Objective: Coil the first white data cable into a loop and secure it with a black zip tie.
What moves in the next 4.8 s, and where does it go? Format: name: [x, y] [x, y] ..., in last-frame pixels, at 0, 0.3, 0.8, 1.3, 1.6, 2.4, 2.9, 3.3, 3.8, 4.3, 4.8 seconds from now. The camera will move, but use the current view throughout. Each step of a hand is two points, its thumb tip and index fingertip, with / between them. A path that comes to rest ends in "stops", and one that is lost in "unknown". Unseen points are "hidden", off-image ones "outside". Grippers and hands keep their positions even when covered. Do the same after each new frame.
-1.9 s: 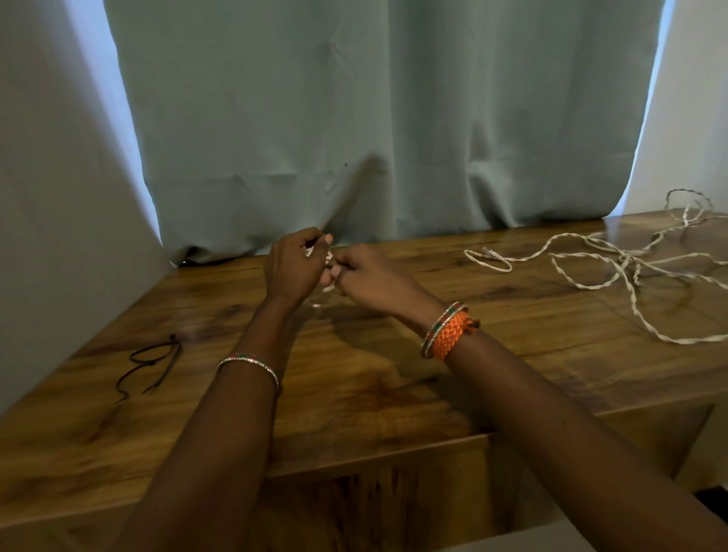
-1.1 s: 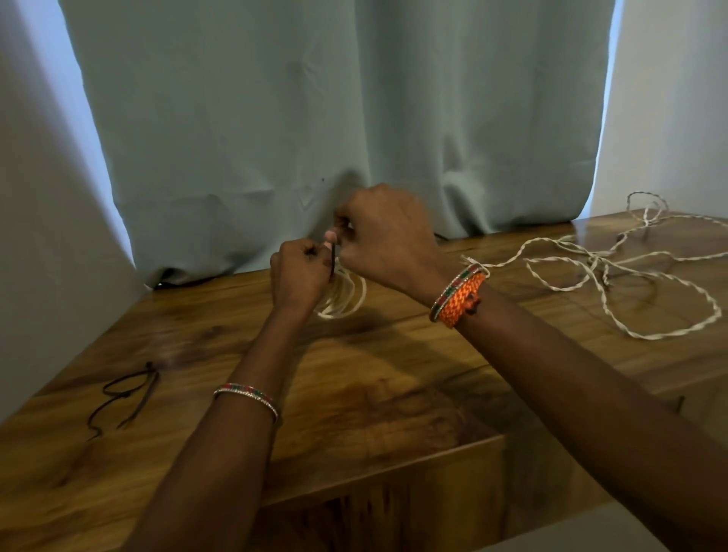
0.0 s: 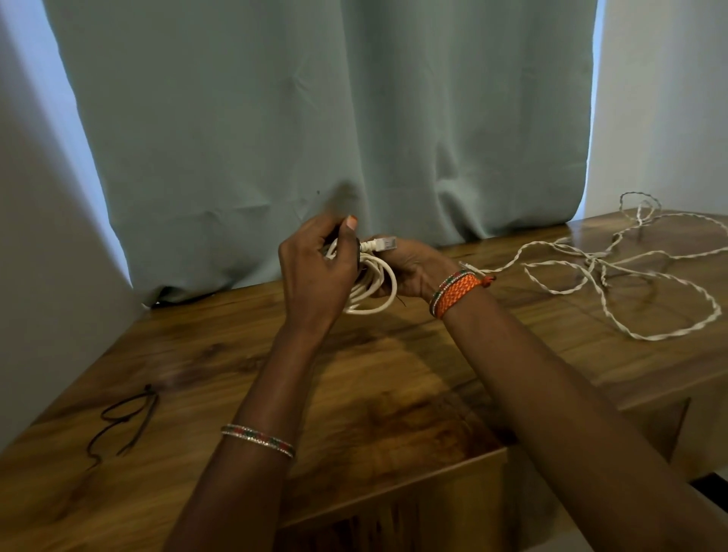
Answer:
coiled white data cable: [371, 279] [373, 284] [357, 295] [359, 289] [341, 269] [338, 284] [339, 305] [369, 292] [377, 289] [382, 283] [375, 284]
black zip tie: [358, 252] [358, 255] [346, 266] [344, 270] [325, 263] [334, 277] [340, 286] [357, 255] [363, 261] hidden hidden
left hand: [345, 217]/[347, 240] [346, 219]/[349, 247] [334, 228]/[338, 261] [331, 236]/[337, 264] [304, 235]/[314, 262] [306, 243]/[308, 261] [327, 242]/[318, 265] [346, 233]/[352, 252] [357, 225]/[365, 229] [356, 222]/[358, 235] [350, 226]/[356, 243]
right hand: [339, 249]/[338, 260] [342, 257]/[340, 266] [355, 259]/[353, 254] [375, 258]/[370, 242] [339, 282]/[338, 279] [329, 302]/[331, 312] [353, 290]/[348, 297] [359, 230]/[361, 240] [346, 211]/[357, 237] [353, 217]/[367, 236] [351, 228]/[365, 244]

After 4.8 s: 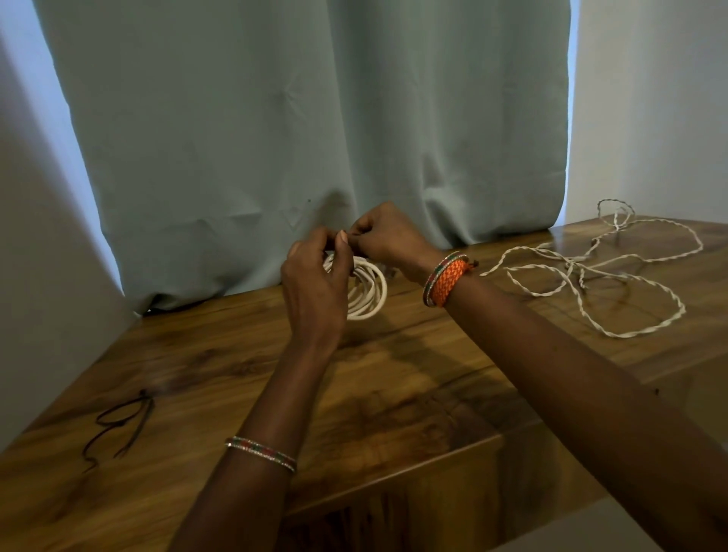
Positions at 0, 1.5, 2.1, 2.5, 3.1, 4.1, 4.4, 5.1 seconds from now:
coiled white data cable: [364, 288] [345, 317] [344, 306] [336, 305] [333, 311] [339, 311] [342, 298] [329, 279]
black zip tie: hidden hidden [330, 301] [325, 292] [325, 278] [322, 246] [328, 236] [318, 245]
left hand: [340, 233]/[345, 249] [324, 252]/[322, 276] [317, 252]/[321, 278] [315, 265]/[320, 291] [306, 257]/[318, 273] [314, 260]/[322, 270] [325, 256]/[330, 260] [306, 246]/[313, 244]
right hand: [340, 235]/[354, 250] [331, 272]/[327, 298] [343, 274]/[334, 266] [319, 335]/[320, 316] [324, 257]/[325, 255] [322, 247]/[323, 244] [333, 237]/[330, 231] [325, 234]/[322, 239]

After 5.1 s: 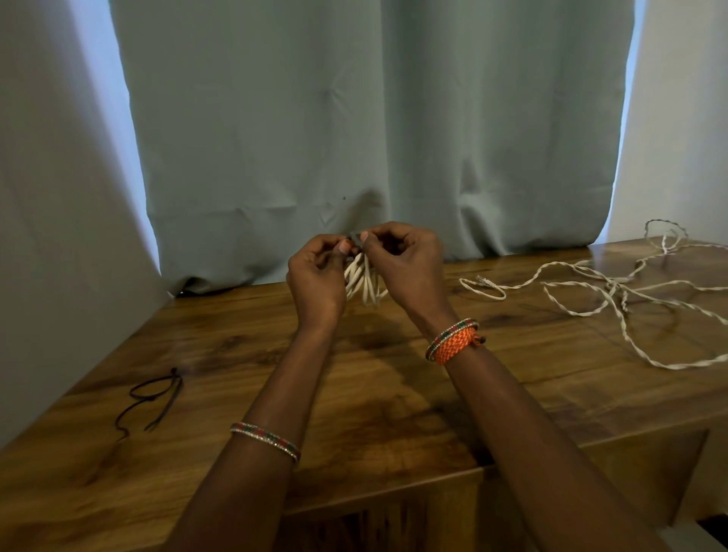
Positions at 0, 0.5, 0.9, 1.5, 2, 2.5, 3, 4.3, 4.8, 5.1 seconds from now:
coiled white data cable: [363, 278] [362, 278] [365, 282] [377, 291] [370, 303] [382, 253] [375, 255] [387, 289] [381, 270] [385, 276]
black zip tie: [355, 242] [355, 244] [358, 249] [363, 257] [357, 254] hidden hidden [395, 267] [400, 253] [396, 265]
left hand: [342, 242]/[350, 242] [343, 239]/[351, 237] [354, 243]/[354, 239] [345, 244]/[355, 250] [337, 233]/[347, 238] [350, 246]/[360, 250] [347, 243]/[358, 247] [408, 274]/[394, 258] [405, 273]/[389, 250] [394, 285]/[383, 266]
right hand: [364, 232]/[359, 237] [363, 236]/[359, 245] [367, 239]/[363, 239] [372, 246]/[367, 247] [361, 251]/[358, 256] [366, 271]/[367, 262] [367, 267]/[369, 266] [402, 255]/[397, 252] [428, 224]/[414, 220] [419, 236]/[412, 219]

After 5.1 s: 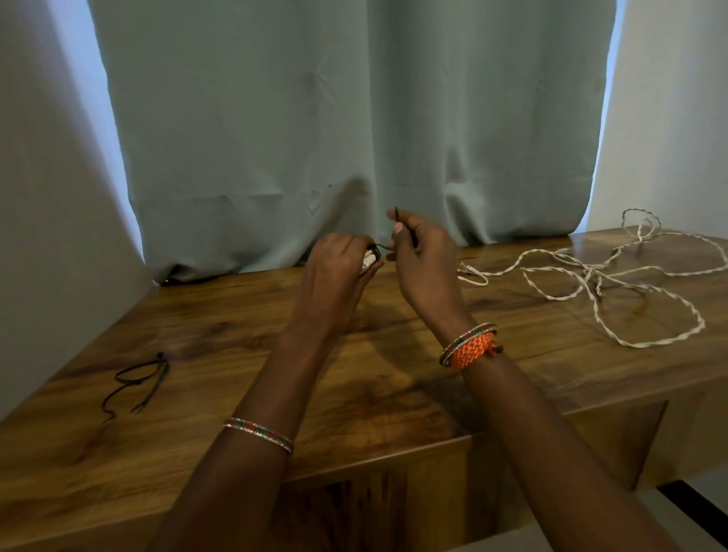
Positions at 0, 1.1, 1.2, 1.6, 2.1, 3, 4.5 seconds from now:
coiled white data cable: [369, 261] [355, 242] [356, 242] [357, 240] [361, 242] [360, 245] [363, 253]
left hand: [377, 269]/[366, 251] [373, 253]/[363, 236] [376, 253]/[368, 234] [376, 252]/[370, 235] [376, 252]/[368, 237] [376, 255]/[368, 240] [380, 257]/[368, 240]
right hand: [401, 221]/[394, 204] [384, 245]/[380, 246] [385, 241]/[381, 243] [387, 245]/[387, 250] [391, 243]/[388, 248] [392, 247]/[385, 250] [379, 237]/[375, 241]

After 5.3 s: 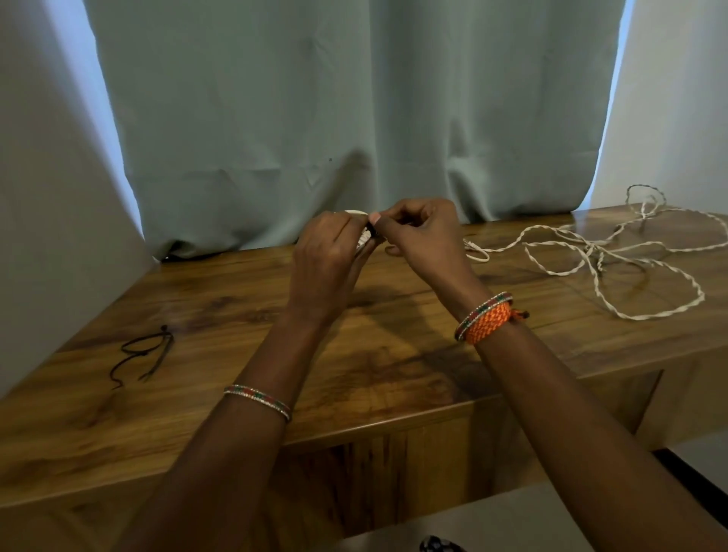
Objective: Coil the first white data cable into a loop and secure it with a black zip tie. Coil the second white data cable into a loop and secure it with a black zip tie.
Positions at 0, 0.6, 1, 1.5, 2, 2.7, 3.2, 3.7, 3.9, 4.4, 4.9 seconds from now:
coiled white data cable: [362, 231] [390, 262] [384, 253] [171, 320] [21, 419] [59, 387] stops
black zip tie: [372, 229] [375, 228] [397, 220] [180, 290] [11, 401] [38, 374] stops
twisted white data cable: [587, 258] [587, 258] [587, 258] [587, 258] [587, 258] [587, 258] [587, 258] [587, 258] [602, 254] stops
left hand: [376, 231]/[362, 218] [375, 250]/[367, 225] [379, 266]/[381, 255] [89, 312]/[110, 322] outside outside [348, 226]/[355, 215] [474, 264]/[479, 248] [467, 269]/[464, 250] [447, 266]/[447, 263] [429, 259]/[431, 262]
right hand: [372, 212]/[371, 223] [387, 234]/[384, 231] [388, 232]/[390, 242] [192, 311]/[193, 318] [30, 376]/[83, 391] [141, 253]/[125, 258] [429, 224]/[427, 234] [493, 269]/[494, 269] [495, 265]/[495, 263] [477, 274]/[465, 270] [466, 276]/[460, 272]

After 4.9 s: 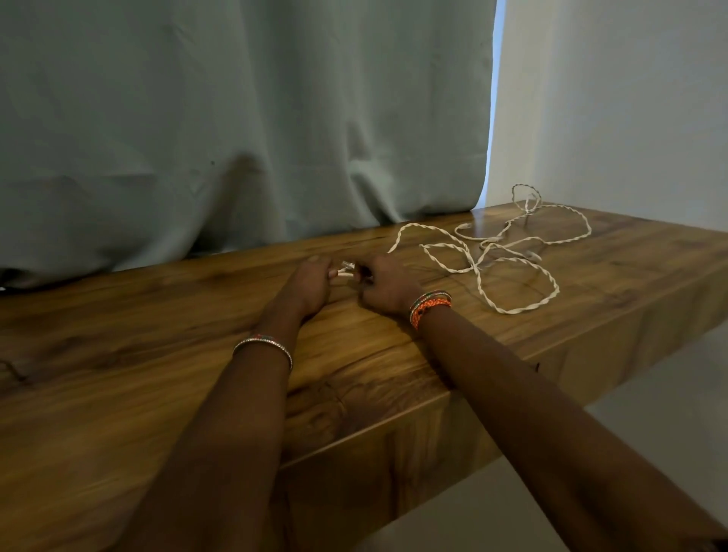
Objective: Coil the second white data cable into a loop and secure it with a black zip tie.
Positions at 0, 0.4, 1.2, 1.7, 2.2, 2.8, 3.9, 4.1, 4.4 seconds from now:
twisted white data cable: [470, 264] [468, 267] [464, 272] [469, 279] [447, 283] [429, 310] [225, 325] [215, 331] [220, 350]
left hand: [327, 270]/[331, 273] [292, 255]/[299, 257] [312, 263]/[322, 261] [274, 245]/[300, 257] [234, 257]/[246, 260] [263, 280]/[271, 282] [181, 245]/[186, 256] [198, 249]/[201, 257] [210, 245]/[215, 255]
right hand: [365, 286]/[358, 282] [345, 267]/[348, 268] [342, 272]/[326, 261] [382, 231]/[383, 233] [300, 295]/[306, 285] [255, 300]/[262, 286] [297, 250]/[293, 244] [286, 274]/[295, 241] [230, 247]/[220, 240]

